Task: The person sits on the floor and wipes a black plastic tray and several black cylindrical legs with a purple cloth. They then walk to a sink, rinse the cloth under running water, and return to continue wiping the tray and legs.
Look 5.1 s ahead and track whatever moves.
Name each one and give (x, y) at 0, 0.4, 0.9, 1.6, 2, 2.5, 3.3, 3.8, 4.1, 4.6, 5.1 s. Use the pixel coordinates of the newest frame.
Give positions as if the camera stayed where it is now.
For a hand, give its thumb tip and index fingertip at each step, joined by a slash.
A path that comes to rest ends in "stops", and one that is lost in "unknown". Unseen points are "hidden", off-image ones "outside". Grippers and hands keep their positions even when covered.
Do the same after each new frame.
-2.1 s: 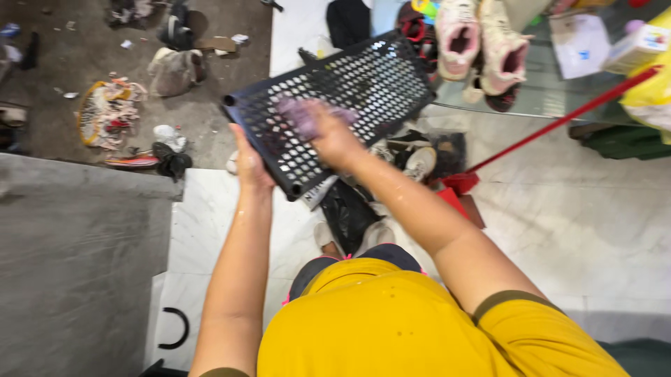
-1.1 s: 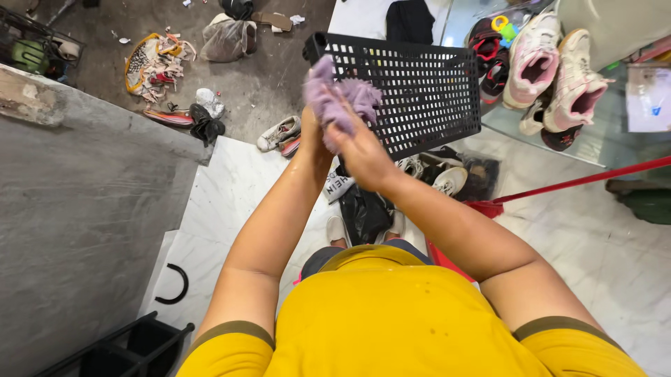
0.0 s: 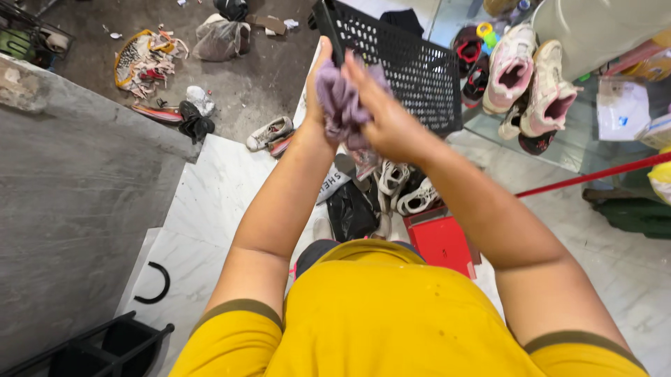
black perforated plastic tray: (393, 73) (391, 77) (390, 80) (391, 81) (398, 90) (386, 102) (369, 110) (370, 115) (366, 116) (363, 110) (369, 112)
purple cloth: (346, 101) (343, 104) (381, 121) (376, 128) (355, 87) (431, 123) (449, 98) (361, 95) (446, 61) (438, 88) (330, 124)
left hand: (322, 46)/(357, 58) (316, 43)/(345, 57) (303, 50)/(333, 45) (309, 56)/(339, 53) (315, 68)/(348, 66) (322, 83)/(324, 86) (291, 111)/(289, 114) (294, 121)/(290, 125) (294, 119)/(288, 118) (289, 109)/(278, 104) (286, 111)/(279, 108)
right hand: (370, 120)/(344, 68) (357, 120)/(342, 79) (361, 146)/(370, 116) (359, 154)/(362, 135) (337, 100)/(337, 96) (409, 108)/(416, 110) (434, 111)/(444, 95) (361, 115)/(347, 103) (438, 75)/(447, 51) (433, 107)/(435, 98) (332, 159)/(315, 145)

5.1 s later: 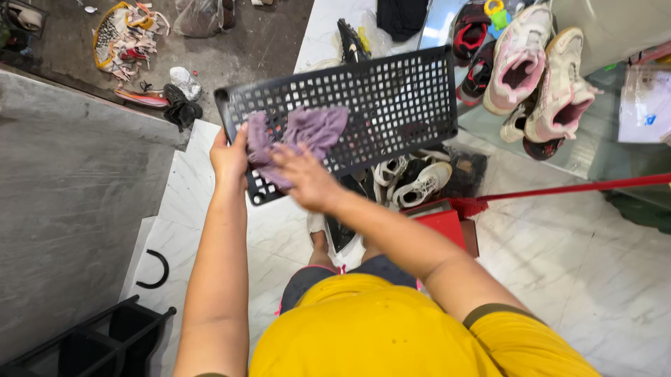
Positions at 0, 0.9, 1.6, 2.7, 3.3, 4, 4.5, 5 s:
black perforated plastic tray: (344, 119) (283, 110) (239, 88) (334, 116) (344, 112) stops
purple cloth: (296, 138) (422, 127) (310, 51) (361, 112) (292, 129) (321, 121) (278, 137) (268, 139)
left hand: (245, 123)/(239, 118) (155, 149)/(161, 143) (133, 93)/(66, 64) (254, 130)/(263, 130) (240, 111)/(270, 104) (242, 109)/(272, 107) (239, 107)/(271, 112) (242, 107)/(277, 110)
right hand: (299, 178)/(278, 164) (452, 115)/(436, 110) (296, 87)/(301, 44) (376, 89)/(382, 76) (272, 153)/(272, 148) (308, 139)/(319, 140) (278, 148)/(287, 148) (252, 169)/(276, 172)

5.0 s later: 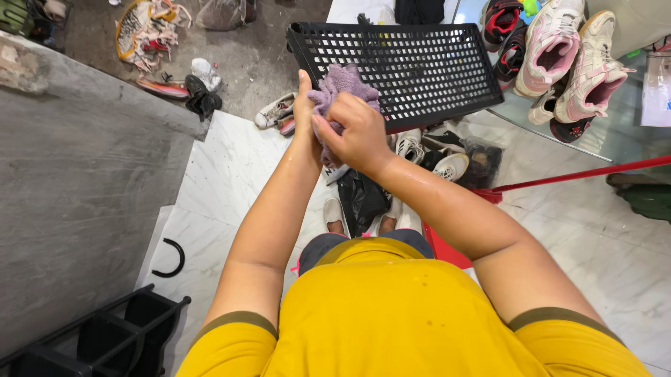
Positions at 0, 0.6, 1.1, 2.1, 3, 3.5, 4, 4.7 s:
black perforated plastic tray: (401, 75) (406, 76) (413, 82) (410, 80) (404, 90) (400, 99) stops
purple cloth: (343, 94) (359, 101) (346, 50) (416, 73) (350, 104) (464, 86) (432, 96) (402, 82)
left hand: (303, 74)/(334, 78) (316, 82)/(348, 82) (325, 88)/(343, 81) (314, 74)/(340, 84) (297, 85)/(323, 88) (296, 102)/(317, 108) (295, 98)/(312, 108) (301, 103)/(313, 118)
right hand: (326, 122)/(345, 128) (335, 111)/(353, 119) (330, 88)/(313, 73) (392, 66)/(393, 62) (335, 131)/(332, 106) (440, 89)/(442, 81) (446, 94)/(434, 95) (406, 94)/(393, 91)

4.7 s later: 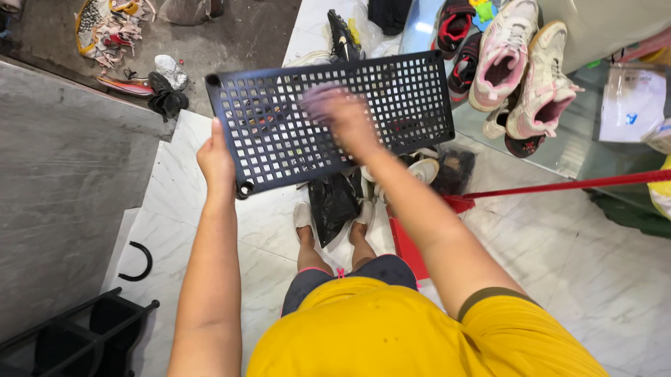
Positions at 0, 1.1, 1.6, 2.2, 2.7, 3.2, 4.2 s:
black perforated plastic tray: (333, 119) (331, 114) (325, 115) (330, 111) (330, 112) (331, 120) (146, 157)
purple cloth: (325, 102) (418, 94) (362, 121) (273, 113) (335, 95) (431, 111) (214, 179)
left hand: (215, 124)/(236, 138) (215, 115)/(239, 131) (213, 113)/(237, 124) (214, 116)/(239, 124) (213, 115)/(238, 123) (215, 121)/(240, 124) (128, 124)/(161, 132)
right hand: (333, 114)/(316, 111) (404, 103)/(409, 109) (414, 94)/(415, 81) (297, 142)/(285, 124) (334, 118)/(327, 121) (435, 119)/(436, 116) (204, 175)/(205, 170)

